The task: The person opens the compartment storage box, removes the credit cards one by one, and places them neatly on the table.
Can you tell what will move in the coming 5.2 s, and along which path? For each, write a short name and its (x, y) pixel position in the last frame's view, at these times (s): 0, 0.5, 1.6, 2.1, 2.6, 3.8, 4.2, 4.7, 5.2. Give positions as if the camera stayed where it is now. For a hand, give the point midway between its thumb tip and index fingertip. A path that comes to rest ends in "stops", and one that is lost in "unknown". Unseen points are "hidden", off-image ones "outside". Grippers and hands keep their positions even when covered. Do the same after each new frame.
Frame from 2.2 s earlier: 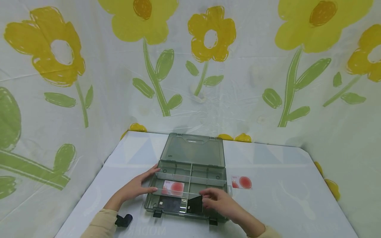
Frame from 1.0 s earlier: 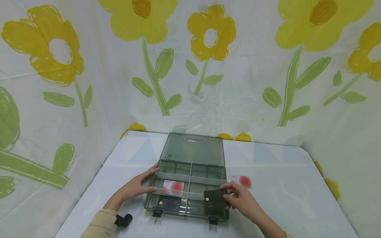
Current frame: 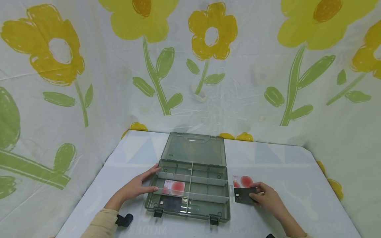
red and white credit card: (174, 188) (174, 188) (174, 188) (174, 188) (174, 188) (172, 188) (165, 187) stops
right hand: (249, 193) (249, 195) (243, 188) (223, 185) (195, 184) (175, 189) (169, 184) stops

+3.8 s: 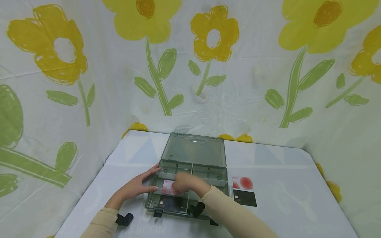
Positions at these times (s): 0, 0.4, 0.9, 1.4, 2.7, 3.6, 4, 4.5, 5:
red and white credit card: (172, 188) (166, 188) (166, 188) (166, 187) (162, 183) (174, 180) (189, 181) (217, 178) (248, 178)
right hand: (176, 189) (169, 184) (170, 185) (170, 183) (163, 177) (179, 176) (194, 176) (221, 174) (252, 174)

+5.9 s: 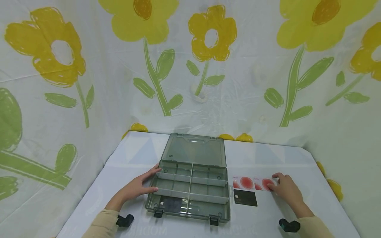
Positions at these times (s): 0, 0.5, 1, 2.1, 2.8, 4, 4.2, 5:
black credit card: (171, 204) (171, 204) (171, 204) (170, 205) (162, 203) (160, 201) stops
right hand: (271, 184) (265, 179) (238, 179) (173, 198) (166, 198) (166, 198) (164, 195) (161, 196)

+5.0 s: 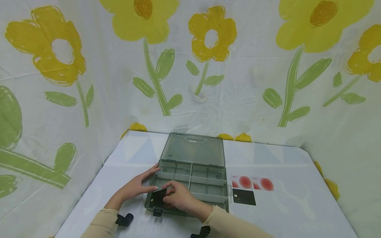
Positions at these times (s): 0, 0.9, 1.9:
black credit card: (159, 198) (179, 195) (231, 186)
right hand: (161, 195) (183, 191) (237, 181)

